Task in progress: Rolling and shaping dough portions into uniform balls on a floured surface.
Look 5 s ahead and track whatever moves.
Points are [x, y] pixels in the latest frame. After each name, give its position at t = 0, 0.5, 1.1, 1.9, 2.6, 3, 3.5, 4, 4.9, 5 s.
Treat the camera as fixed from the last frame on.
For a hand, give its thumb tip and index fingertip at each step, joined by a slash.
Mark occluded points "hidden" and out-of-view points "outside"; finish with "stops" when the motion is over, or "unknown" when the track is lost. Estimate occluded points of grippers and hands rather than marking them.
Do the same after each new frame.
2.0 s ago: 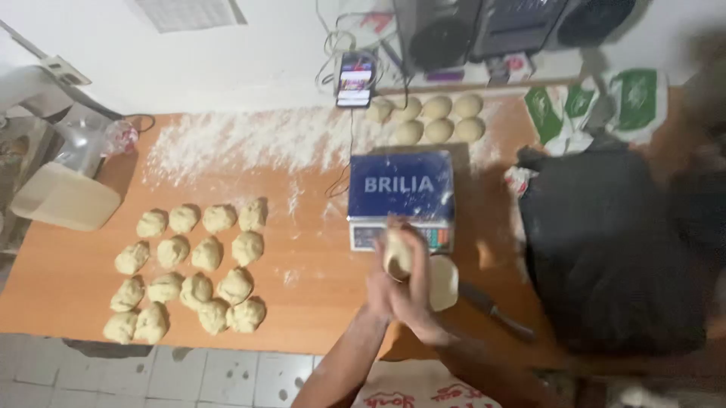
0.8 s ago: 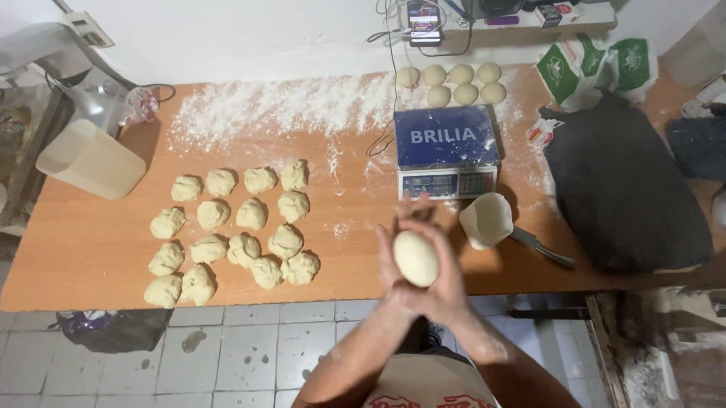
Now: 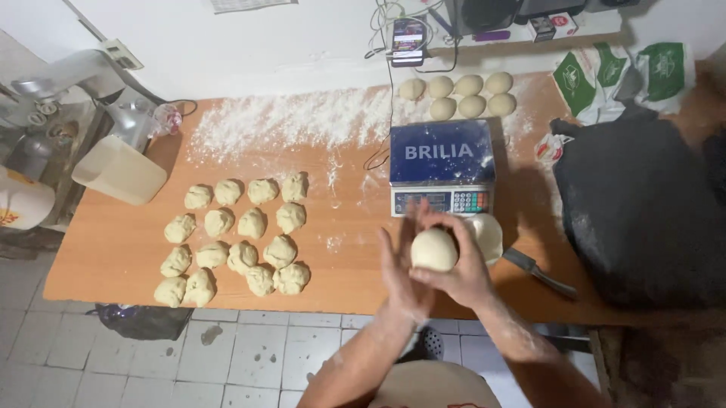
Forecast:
pale dough ball: [433, 250] [445, 251] [404, 249] [268, 277] [291, 269] [350, 246] [376, 242] [312, 260] [245, 252] [238, 249]
left hand: [373, 235]/[413, 204] [367, 218]/[403, 193] [336, 218]/[377, 190] [282, 238]/[337, 215] [286, 218]/[332, 193] [333, 237]/[377, 222] [330, 225]/[373, 204] [287, 218]/[336, 193] [230, 229]/[264, 209] [247, 225]/[282, 207]
right hand: [408, 274]/[428, 217] [409, 298]/[419, 238] [378, 302]/[388, 234] [292, 307]/[319, 243] [315, 301]/[342, 247] [339, 273]/[370, 219] [364, 284]/[379, 228] [326, 304]/[345, 242] [314, 261]/[318, 239] [290, 270]/[310, 245]

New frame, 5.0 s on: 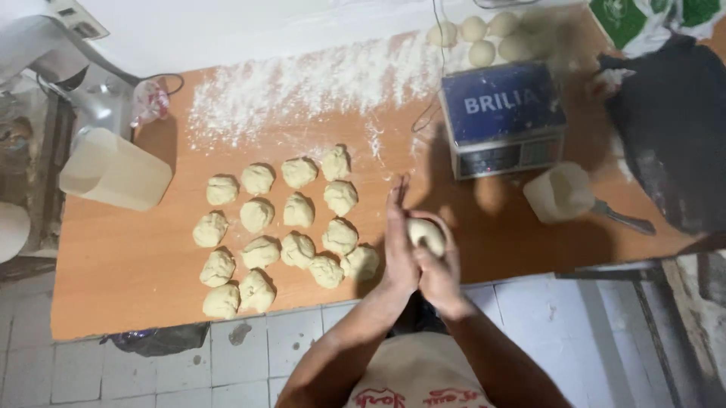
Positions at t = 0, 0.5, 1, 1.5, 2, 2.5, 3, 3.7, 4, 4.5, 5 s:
pale dough ball: [425, 237] [422, 208] [380, 153] hidden hidden hidden [434, 30] stops
pale dough ball: [335, 162] [335, 162] [335, 162] [335, 162] [335, 162] [335, 162] [306, 163] [343, 178] [356, 192] [391, 202] [416, 201]
left hand: [353, 204]/[368, 174] [338, 232]/[343, 227] [377, 161]/[379, 161] [441, 22]/[441, 9] [459, 20]/[456, 9] [401, 66]/[395, 82] [290, 293]/[287, 289] [339, 158]/[339, 163] [345, 185]/[349, 173] [369, 176]/[375, 183] [396, 175]/[408, 186]
right hand: [407, 244]/[414, 212] [406, 234]/[426, 198] [392, 191]/[394, 155] [444, 216]/[449, 200] [444, 204]/[447, 189] [435, 209]/[437, 194] [303, 147]/[317, 139] [344, 159]/[340, 161] [378, 188]/[351, 167] [402, 168]/[394, 172] [430, 178]/[428, 173]

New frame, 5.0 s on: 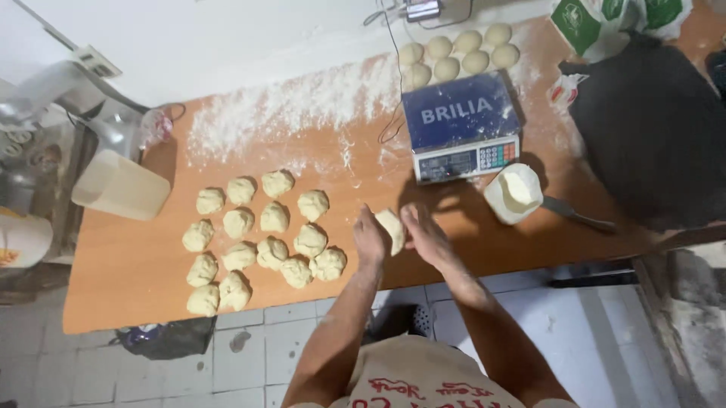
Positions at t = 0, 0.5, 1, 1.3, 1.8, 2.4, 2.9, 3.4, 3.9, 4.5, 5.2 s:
pale dough ball: [390, 230] [387, 241] [354, 247] [348, 247] [352, 239] [392, 214] [399, 196] [370, 199] [359, 213] [369, 220] [390, 208]
left hand: [368, 204]/[385, 216] [360, 208]/[377, 219] [316, 218]/[338, 217] [298, 223]/[316, 221] [314, 213]/[337, 218] [364, 185]/[386, 193] [362, 183]/[373, 173] [325, 185]/[349, 169] [302, 202]/[339, 191] [298, 199]/[337, 185] [341, 179]/[370, 151]
right hand: [399, 208]/[404, 204] [381, 216]/[396, 213] [336, 218]/[351, 220] [347, 220]/[350, 229] [347, 224]/[367, 216] [392, 185]/[395, 190] [419, 159]/[411, 169] [355, 202]/[357, 169] [326, 227]/[339, 180] [340, 235]/[358, 186] [355, 238]/[372, 179]

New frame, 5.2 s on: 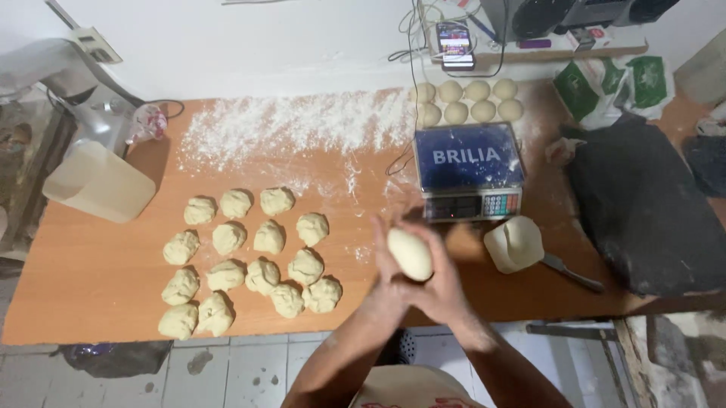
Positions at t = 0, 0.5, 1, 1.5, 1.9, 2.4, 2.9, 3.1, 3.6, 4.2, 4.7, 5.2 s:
pale dough ball: [410, 254] [444, 232] [466, 241] [425, 268] [374, 265] [368, 284] [377, 298] [383, 304] [425, 279] [452, 273] [452, 258] [431, 261]
left hand: [371, 223]/[407, 201] [409, 207]/[444, 198] [408, 220]/[445, 200] [357, 229]/[417, 216] [333, 228]/[361, 228] [326, 262]/[363, 248] [326, 263]/[368, 236] [330, 252]/[374, 226] [380, 233]/[418, 211] [392, 226]/[425, 196] [344, 261]/[366, 224] [326, 247]/[348, 233]
right hand: [378, 284]/[400, 225] [414, 276]/[431, 222] [435, 269]/[456, 214] [399, 302]/[417, 239] [353, 315]/[372, 250] [336, 318]/[358, 254] [345, 329]/[366, 263] [352, 344]/[376, 280] [400, 322]/[415, 255] [434, 318]/[446, 250] [484, 243]/[450, 231] [427, 258]/[432, 239]

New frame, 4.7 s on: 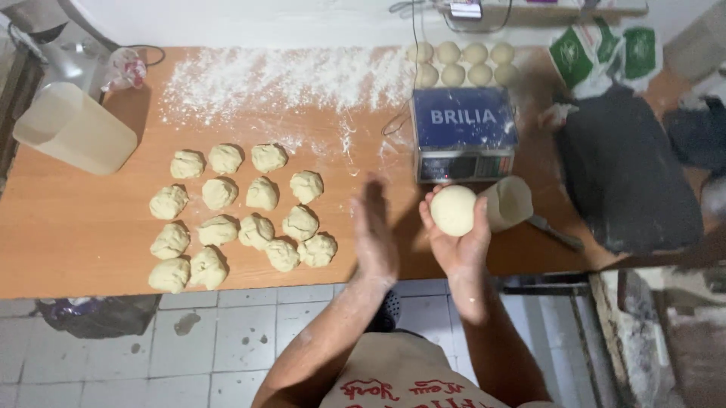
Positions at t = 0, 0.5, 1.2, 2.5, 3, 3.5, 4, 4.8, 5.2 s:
pale dough ball: [454, 210] [430, 218] [365, 198] [389, 52] [384, 46] stops
pale dough ball: [268, 158] [268, 158] [268, 158] [268, 158] [247, 164] [290, 162] [370, 187] [439, 203] [425, 217]
left hand: [352, 206]/[370, 175] [328, 197]/[349, 185] [370, 194]/[365, 192] [380, 66]/[389, 45] [272, 249]/[267, 236] [283, 171]/[287, 176] [366, 174]/[360, 179] [399, 193]/[397, 191] [396, 190]/[412, 191]
right hand: [487, 195]/[453, 184] [424, 213]/[431, 195] [379, 199]/[381, 183] [385, 208]/[384, 197] [247, 170]/[255, 151] [308, 174]/[310, 142] [376, 176]/[369, 184] [453, 182]/[437, 193] [431, 188]/[426, 191]

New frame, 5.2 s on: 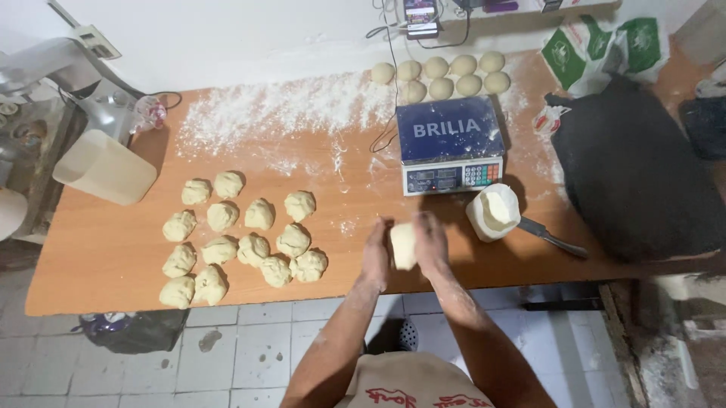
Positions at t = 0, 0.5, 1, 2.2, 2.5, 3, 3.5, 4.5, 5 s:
pale dough ball: [404, 245] [370, 249] [329, 259] [385, 256] [373, 247] [341, 248] [342, 252] [372, 242] [417, 227]
left hand: [379, 218]/[398, 217] [342, 229]/[356, 225] [321, 249]/[333, 245] [370, 228]/[388, 241] [357, 229]/[364, 225] [325, 231]/[337, 213] [308, 233]/[348, 218] [341, 197]/[383, 192] [379, 213]/[414, 203]
right hand: [415, 214]/[415, 217] [398, 217]/[395, 220] [366, 226]/[360, 240] [373, 241]/[390, 230] [375, 229]/[376, 243] [360, 256]/[376, 210] [327, 265]/[355, 220] [352, 267]/[375, 212] [388, 246]/[408, 197]

